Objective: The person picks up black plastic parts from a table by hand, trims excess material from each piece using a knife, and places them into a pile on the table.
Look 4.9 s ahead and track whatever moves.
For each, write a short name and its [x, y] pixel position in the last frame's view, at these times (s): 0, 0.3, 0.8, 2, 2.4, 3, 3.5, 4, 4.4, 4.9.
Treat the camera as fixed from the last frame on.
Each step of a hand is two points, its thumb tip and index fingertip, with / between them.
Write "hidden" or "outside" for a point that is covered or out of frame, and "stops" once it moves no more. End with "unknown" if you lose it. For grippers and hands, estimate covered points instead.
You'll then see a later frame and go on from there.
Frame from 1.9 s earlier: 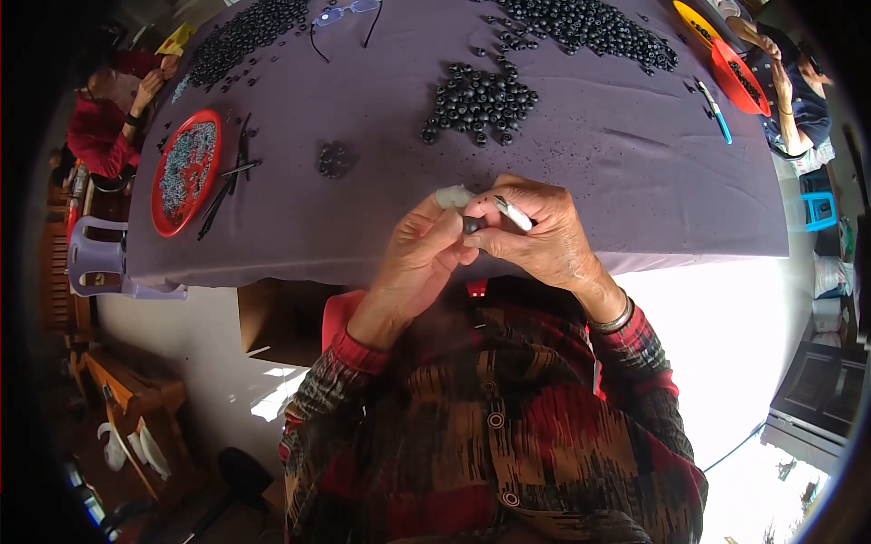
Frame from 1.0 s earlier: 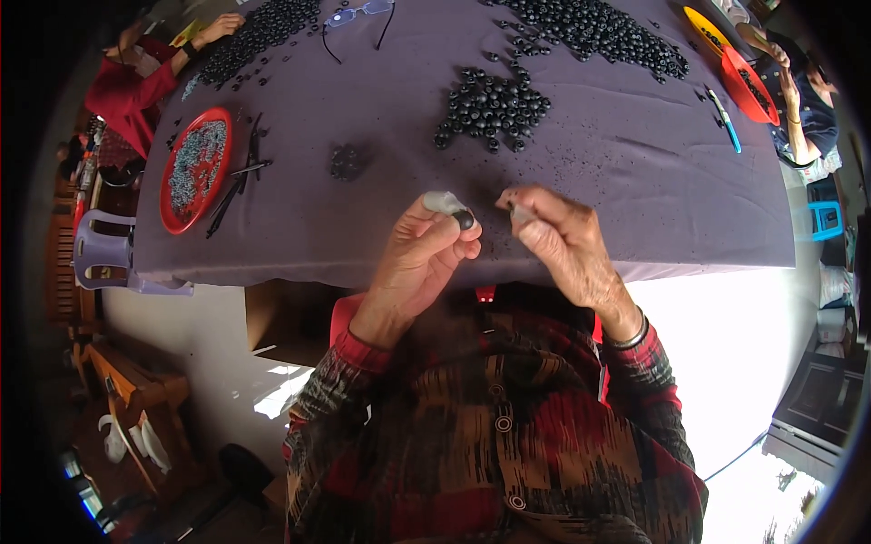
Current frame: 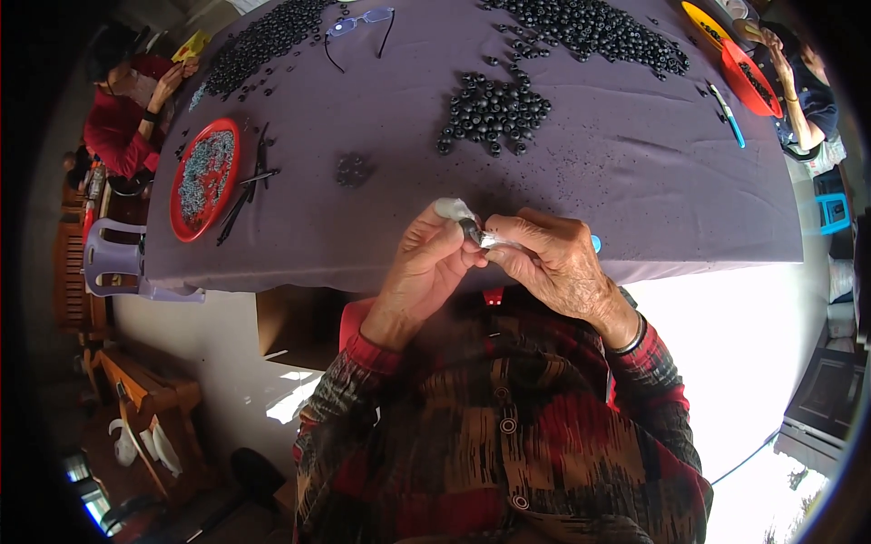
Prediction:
craft knife with blue handle and white tape: [501, 241] [486, 230] [542, 207] [526, 225] [536, 141] [513, 191] [527, 219] [527, 227] [528, 218] [521, 220]
small black plastic part: [471, 230] [466, 223] [481, 234] [492, 248] [350, 179] hidden hidden hidden hidden hidden
small black plastic part: hidden hidden hidden hidden hidden [482, 191] [477, 218] [485, 231] stops
left hand: [453, 223]/[463, 213] [456, 221]/[465, 211] [472, 233]/[478, 215] [482, 248]/[493, 222] [348, 184]/[343, 179] [401, 199]/[407, 192] [459, 219]/[477, 207] [471, 227]/[494, 221] [479, 237]/[498, 231] [474, 230]/[492, 226]
right hand: [497, 252]/[492, 227] [487, 239]/[482, 219] [508, 224]/[505, 207] [495, 236]/[494, 236] [528, 153]/[535, 144] [490, 197]/[490, 179] [485, 238]/[480, 209] [490, 240]/[482, 217] [489, 245]/[484, 235] [487, 242]/[483, 230]

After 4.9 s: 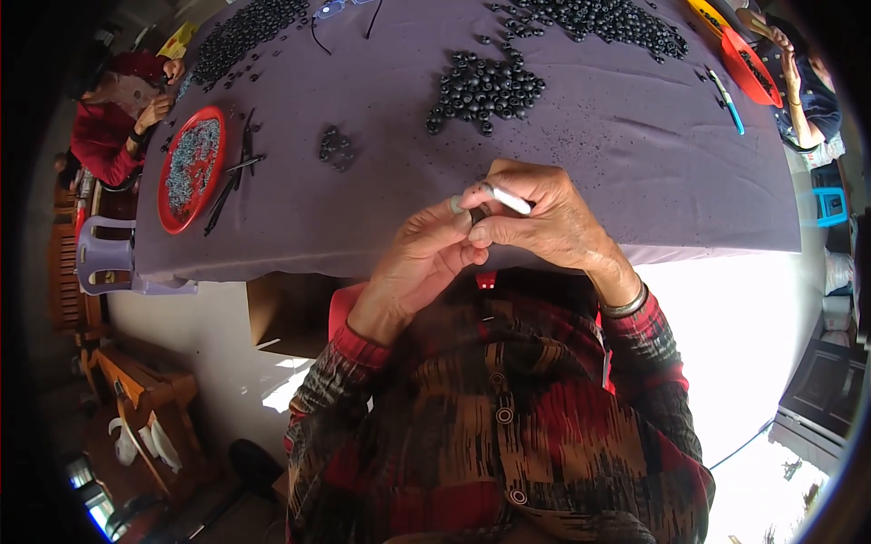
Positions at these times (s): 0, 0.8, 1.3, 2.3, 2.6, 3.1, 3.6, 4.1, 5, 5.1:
craft knife with blue handle and white tape: [513, 201] [479, 251] [507, 207] [483, 212] [493, 190] [514, 194] [511, 193] [487, 114] [531, 203] [528, 206]
small black plastic part: [478, 215] [440, 190] [450, 198] [463, 204] [460, 198] [478, 212] [472, 222] hidden hidden hidden
left hand: [464, 212]/[483, 208] [429, 196]/[443, 185] [434, 204]/[447, 184] [445, 205]/[457, 188] [451, 207]/[462, 194] [471, 217]/[477, 198] [462, 220]/[473, 198] [327, 159]/[321, 150] [461, 206]/[485, 199] [459, 203]/[480, 194]
right hand: [478, 224]/[474, 212] [473, 228]/[449, 197] [487, 224]/[493, 178] [481, 222]/[478, 194] [497, 191]/[493, 178] [479, 222]/[476, 217] [477, 205]/[473, 214] [482, 131]/[498, 126] [490, 220]/[479, 196] [487, 221]/[479, 196]

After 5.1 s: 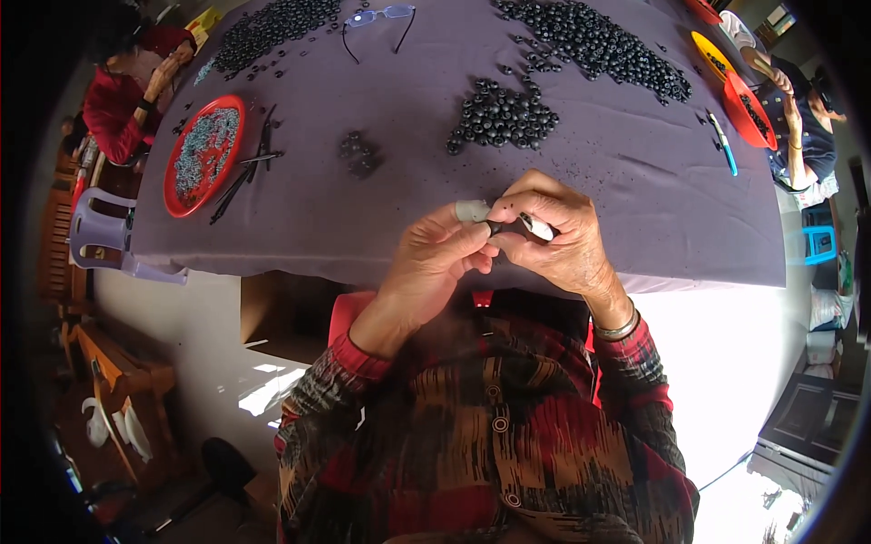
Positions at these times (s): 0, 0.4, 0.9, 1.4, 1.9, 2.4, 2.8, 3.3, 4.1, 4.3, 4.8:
craft knife with blue handle and white tape: [539, 228] [543, 220] [532, 210] [531, 213] [526, 217] [528, 209] [506, 234] [499, 237] [510, 235] [502, 241] [500, 240]
small black plastic part: [494, 227] [493, 234] [493, 244] [482, 241] [483, 238] [489, 246] [477, 226] stops
left hand: [476, 220]/[495, 214] [483, 229]/[505, 223] [479, 235]/[494, 243] [473, 232]/[492, 230] [470, 231]/[487, 225] [478, 238]/[491, 237] [462, 223]/[475, 213] [459, 218]/[477, 210] [465, 225]/[474, 218] stops
right hand: [499, 239]/[497, 216] [496, 245]/[498, 228] [498, 227]/[497, 228] [492, 239]/[486, 229] [485, 241]/[479, 229] [491, 232]/[488, 230] [508, 244]/[504, 218] [499, 247]/[496, 220] [510, 251]/[506, 222] [502, 254]/[499, 228] [500, 248]/[499, 226]

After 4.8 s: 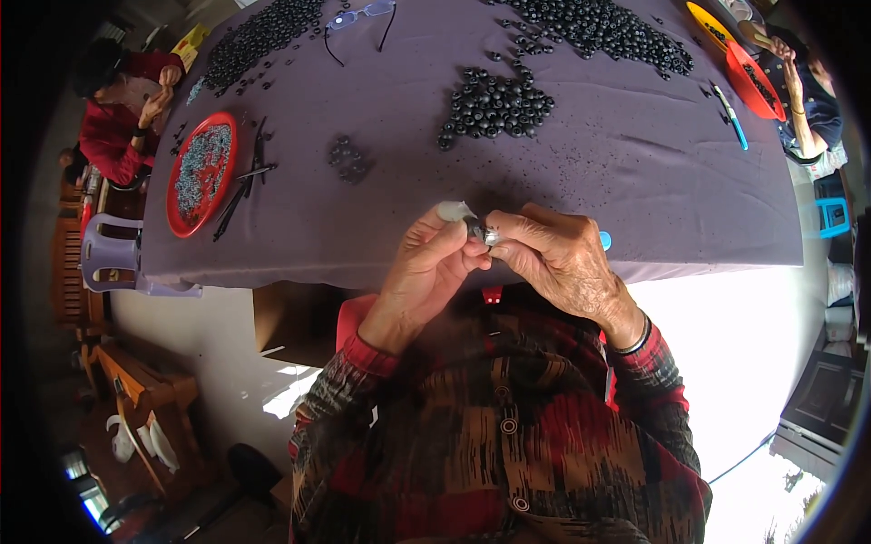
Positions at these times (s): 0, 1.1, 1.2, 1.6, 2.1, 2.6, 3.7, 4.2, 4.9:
craft knife with blue handle and white tape: [497, 238] [523, 224] [520, 227] [497, 148] [451, 130] [492, 207] [525, 210] [524, 225] [505, 243]
small black plastic part: [475, 227] [492, 236] [488, 238] [398, 198] hidden hidden hidden hidden hidden
small black plastic part: hidden hidden hidden hidden hidden [465, 207] [484, 239] [474, 221] [477, 224]
left hand: [456, 222]/[469, 215] [480, 232]/[486, 216] [482, 234]/[488, 217] [391, 201]/[395, 187] [344, 161]/[341, 153] [446, 208]/[461, 196] [474, 229]/[489, 216] [460, 222]/[469, 215] [457, 218]/[468, 209]
right hand: [498, 247]/[495, 223] [495, 249]/[490, 235] [488, 248]/[486, 240] [488, 165]/[501, 167] [451, 142]/[461, 135] [463, 215]/[465, 193] [487, 235]/[484, 229] [512, 237]/[510, 203] [499, 255]/[500, 225]

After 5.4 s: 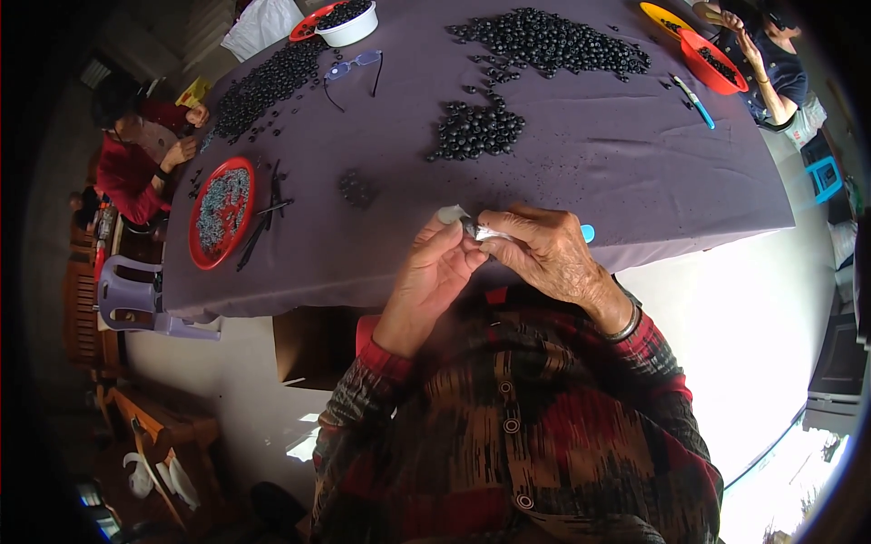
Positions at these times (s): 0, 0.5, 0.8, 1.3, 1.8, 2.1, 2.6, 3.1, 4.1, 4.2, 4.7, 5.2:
craft knife with blue handle and white tape: [491, 233] [489, 235] [489, 216] [503, 217] [504, 202] [494, 223] [485, 230] [480, 215] [507, 209] [506, 213] [499, 210] [514, 213]
small black plastic part: [470, 226] [470, 227] [486, 230] [479, 227] [477, 228] [467, 222] [470, 226] [490, 237] [481, 235] [477, 231] [471, 232] [468, 233]
left hand: [450, 223]/[458, 214] [455, 225]/[463, 219] [475, 230]/[479, 221] [473, 228]/[479, 221] [465, 223]/[473, 223] [452, 220]/[456, 218] [454, 223]/[460, 222] [478, 233]/[482, 227] [468, 231]/[484, 216] [472, 230]/[485, 217] [462, 229]/[474, 218] [458, 233]/[468, 214]
right hand: [491, 244]/[488, 219] [491, 245]/[488, 220] [494, 219]/[489, 203] [478, 236]/[474, 226] [482, 211]/[472, 219] [496, 225]/[491, 213] [492, 238]/[487, 222] [488, 219]/[483, 206] [483, 227]/[477, 230] [481, 228]/[475, 233] [474, 225]/[469, 227] [492, 221]/[485, 219]

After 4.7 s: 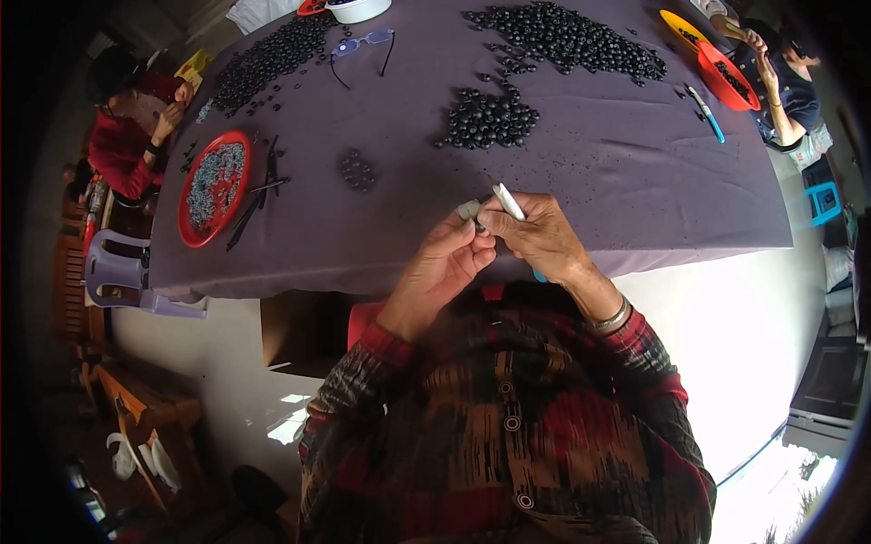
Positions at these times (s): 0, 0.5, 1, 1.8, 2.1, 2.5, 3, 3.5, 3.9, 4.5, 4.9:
craft knife with blue handle and white tape: [510, 204] [526, 209] [512, 223] [502, 232] [499, 238] [505, 233] [506, 236] [508, 235] [511, 247] [476, 153] [443, 137]
small black plastic part: [479, 224] [476, 225] [482, 226] [484, 230] [484, 233] [487, 232] [490, 232] [489, 235] [488, 232] [390, 197] hidden
left hand: [470, 221]/[482, 210] [466, 224]/[478, 206] [468, 226]/[480, 218] [472, 232]/[477, 222] [471, 230]/[477, 227] [473, 231]/[480, 226] [474, 233]/[483, 227] [474, 233]/[481, 228] [476, 234]/[480, 228] [387, 200]/[386, 196] [351, 181]/[343, 176]
right hand: [483, 218]/[477, 219] [503, 215]/[495, 212] [507, 232]/[507, 224] [490, 242]/[507, 237] [490, 243]/[511, 240] [491, 243]/[510, 238] [493, 244]/[513, 239] [493, 245]/[516, 234] [504, 242]/[499, 213] [471, 165]/[473, 154] [448, 149]/[447, 140]

